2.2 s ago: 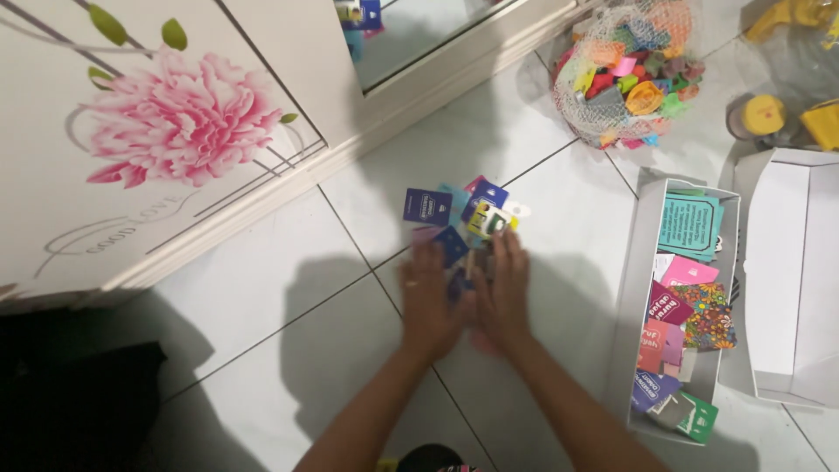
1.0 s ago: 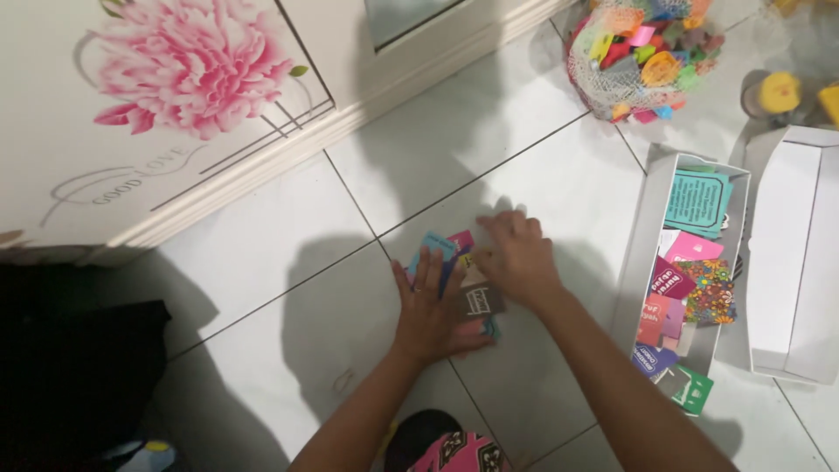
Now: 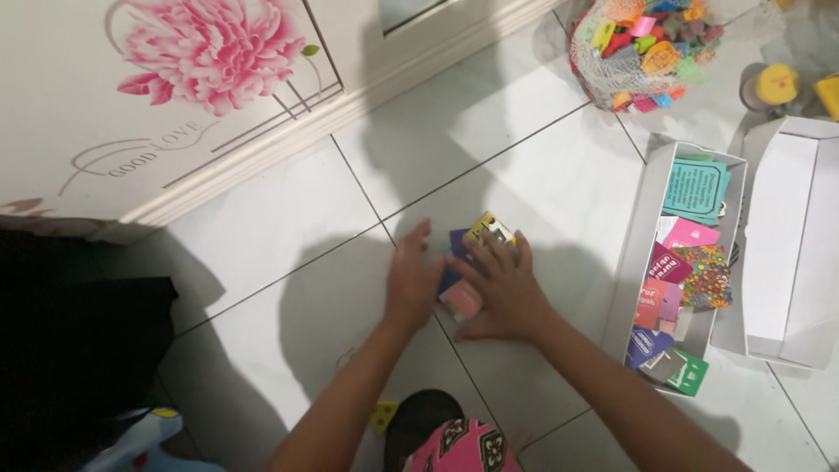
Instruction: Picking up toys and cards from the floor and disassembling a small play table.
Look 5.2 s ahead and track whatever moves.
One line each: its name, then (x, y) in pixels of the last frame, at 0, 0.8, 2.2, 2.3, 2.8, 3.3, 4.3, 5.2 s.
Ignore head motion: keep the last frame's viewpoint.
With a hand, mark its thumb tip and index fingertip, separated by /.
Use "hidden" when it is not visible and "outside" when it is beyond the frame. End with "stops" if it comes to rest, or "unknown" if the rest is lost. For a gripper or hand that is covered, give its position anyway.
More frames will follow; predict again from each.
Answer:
bunch of assorted cards: (469, 260) (472, 275) (495, 268) (499, 265) (504, 279) (476, 256) (476, 242) (443, 224)
salmon pink card: (461, 302) (468, 306) (531, 342) stops
blue picture card: hidden hidden (595, 300) (595, 300) (595, 300) (561, 284) (502, 243) (492, 225)
left hand: (447, 262)/(432, 222) (492, 325)/(442, 252) (485, 282)/(484, 248) (490, 286)/(490, 242) (494, 296)/(504, 255) (471, 264)/(480, 245) (471, 266)/(472, 233) (445, 243)/(434, 213)
right hand: (466, 333)/(457, 261) (465, 288)/(496, 246) (574, 253)/(571, 234) (541, 262)/(530, 243) (505, 304)/(506, 246) (544, 298)/(545, 246) (491, 222)/(479, 224) (518, 240)/(511, 239)

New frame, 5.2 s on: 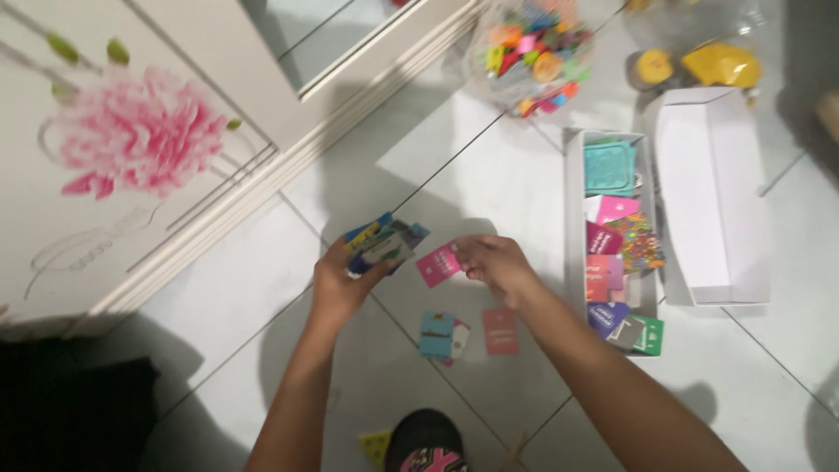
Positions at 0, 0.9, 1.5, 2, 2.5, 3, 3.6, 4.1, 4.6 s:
bunch of assorted cards: (383, 245) outside hidden (670, 169) (619, 269) (605, 290) (631, 241) stops
magenta card: (439, 265) (439, 265) (439, 265) (439, 265) (439, 265) (439, 265) (449, 285) (426, 275) (423, 263)
salmon pink card: (499, 332) (499, 332) (499, 332) (499, 332) (499, 332) (499, 332) (489, 343) (447, 376) (460, 332)
light blue card: (437, 334) (437, 334) (437, 334) (437, 334) (437, 334) (437, 334) (437, 334) (428, 350) (440, 313)
blue picture card: (367, 229) hidden hidden outside (650, 209) hidden hidden hidden hidden
tiny white piece: (455, 248) outside hidden hidden hidden hidden hidden hidden hidden
left hand: (390, 263)/(375, 238) outside unknown
right hand: (462, 246)/(458, 247) outside unknown

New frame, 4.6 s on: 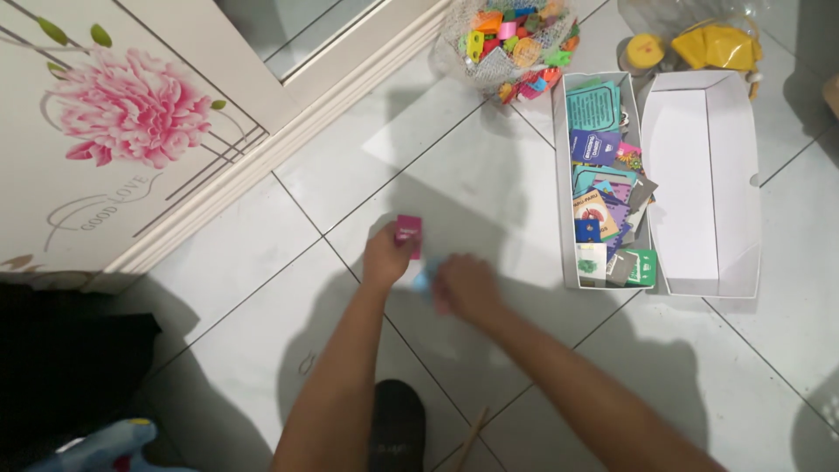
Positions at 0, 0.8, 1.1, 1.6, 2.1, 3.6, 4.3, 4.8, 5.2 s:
magenta card: (409, 233) (593, 184) (593, 184) (593, 184) (593, 184) (593, 184) hidden hidden hidden
salmon pink card: (442, 302) (580, 218) (580, 218) (580, 218) hidden hidden hidden hidden hidden
light blue card: (419, 279) (476, 236) (486, 251) (485, 245) (519, 209) (582, 213) hidden hidden hidden
small jar with yellow lid: (642, 54) (642, 54) (642, 54) (642, 54) (642, 54) (770, 30) hidden hidden hidden
left hand: (418, 238)/(405, 228) (573, 170)/(547, 137) (519, 193)/(508, 172) (492, 204)/(480, 190) (480, 197)/(477, 201) (542, 234)/(509, 156) unknown
right hand: (442, 300)/(446, 290) (488, 259)/(491, 236) (492, 264)/(500, 229) (498, 265)/(503, 238) (526, 234)/(538, 206) outside unknown

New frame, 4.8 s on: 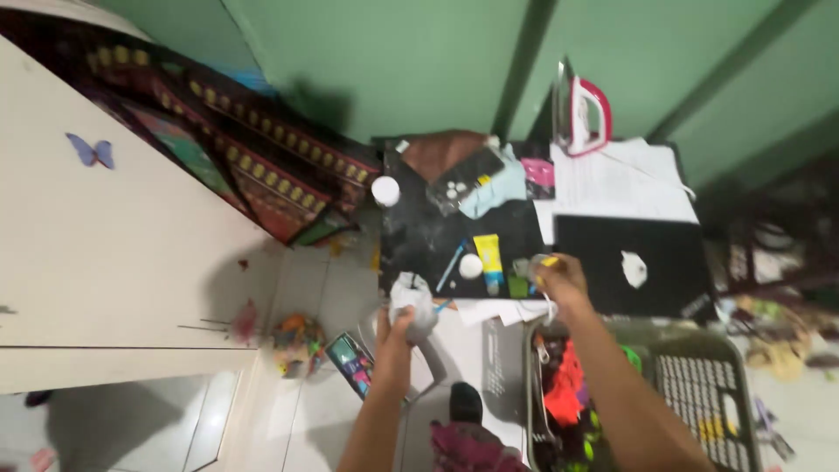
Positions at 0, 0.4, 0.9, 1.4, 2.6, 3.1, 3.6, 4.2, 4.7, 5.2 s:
grey sock: (412, 302) (419, 265) (477, 230) (188, 246) outside outside outside hidden hidden hidden
small jar with yellow lid: (543, 267) (525, 238) stops
white wardrobe door: (118, 236) (118, 236) (118, 236) (118, 236) outside (39, 93) outside outside outside (104, 334)
left hand: (406, 311)/(397, 299) (412, 273)/(411, 264) (431, 265)/(425, 248) (185, 278)/(150, 247) outside outside outside outside outside (368, 407)/(386, 345)
right hand: (531, 261)/(547, 248) (513, 246)/(526, 217) (473, 235)/(476, 222) (218, 237)/(206, 224) (40, 263)/(45, 286) (132, 240)/(128, 251) (160, 206)/(156, 215) (17, 285)/(24, 298) (37, 321)/(42, 277) (485, 425)/(524, 415)

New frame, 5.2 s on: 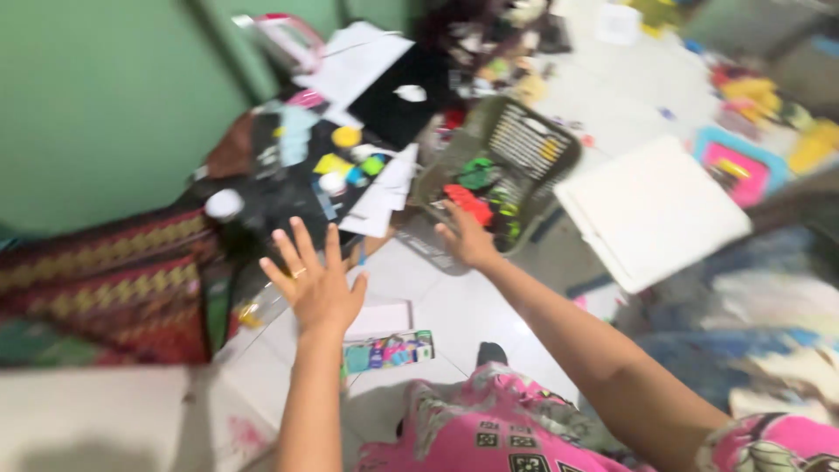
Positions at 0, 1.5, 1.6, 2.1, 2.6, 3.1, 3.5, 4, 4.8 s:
salmon pink card: hidden (510, 371) (510, 371) (510, 371) (510, 371) (510, 371) (521, 339) hidden hidden
wooden stick: hidden (500, 396) (500, 396) (500, 396) (500, 396) (500, 396) (532, 349) (520, 328) (436, 326)
yellow triangle piece: hidden (552, 467) (552, 467) (552, 467) (552, 467) (547, 389) hidden hidden hidden
dark green card: hidden (596, 331) (596, 331) (596, 331) (596, 331) (596, 331) (596, 331) (606, 325) (554, 317)
left hand: (363, 274)/(327, 225) (499, 429)/(519, 383) (494, 429)/(517, 387) (495, 405)/(526, 376) (484, 394)/(502, 364) (485, 412)/(504, 389) (514, 351)/(525, 348) (505, 327)/(511, 324) (443, 331)/(439, 329)
right hand: (438, 229)/(447, 201) outside outside outside (562, 463)/(576, 450) (541, 427)/(530, 410) (568, 370)/(569, 367) (592, 328)/(604, 327) (550, 327)/(563, 312)

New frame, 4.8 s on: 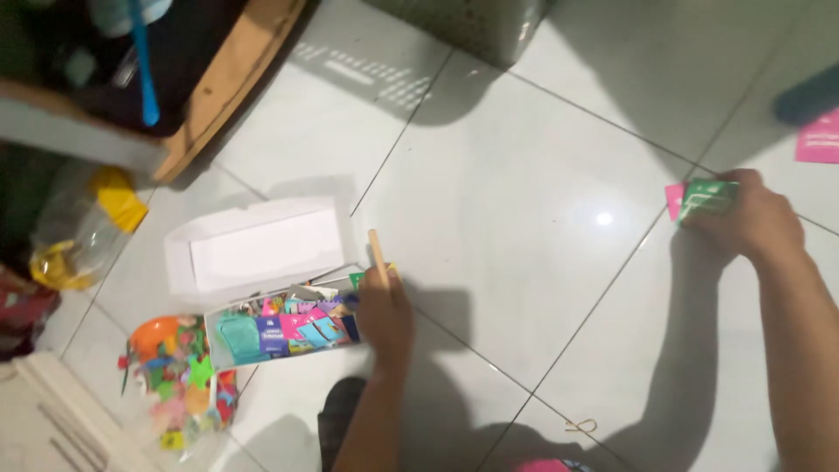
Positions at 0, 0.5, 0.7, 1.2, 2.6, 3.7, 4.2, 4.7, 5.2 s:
long white box of cards: (295, 321) (357, 302) (511, 274) (593, 264) (563, 245) (597, 213) stops
wooden stick: (378, 257) (450, 243) (615, 240) (635, 285) (641, 256) (641, 256) (641, 256) (641, 256) hidden
dark green card: (709, 198) (700, 210) (703, 226) (753, 249) (767, 234) (555, 218) stops
light green card: hidden hidden hidden hidden (789, 261) (640, 184) (640, 184) (640, 184) hidden
bright pink card: (678, 201) (675, 219) (678, 231) hidden (654, 206) stops
bright pink card: (819, 138) (819, 138) (819, 138) (819, 138) (819, 138) (819, 138) (814, 149) (804, 202) (678, 173)
left hand: (397, 267)/(390, 261) (467, 252)/(457, 241) (610, 261)/(599, 249) (576, 278)/(584, 212) (547, 288)/(535, 202) (535, 294)/(531, 233) (545, 262)/(552, 202) (540, 267)/(557, 195) (535, 251)/(544, 172)
right hand: (687, 224)/(727, 181) (683, 235)/(721, 195) (679, 248)/(715, 221) (722, 265)/(748, 248) (717, 242)/(726, 238) (672, 198)/(687, 179) (756, 191)/(795, 180) (792, 210)/(822, 200) (687, 182)/(682, 180)

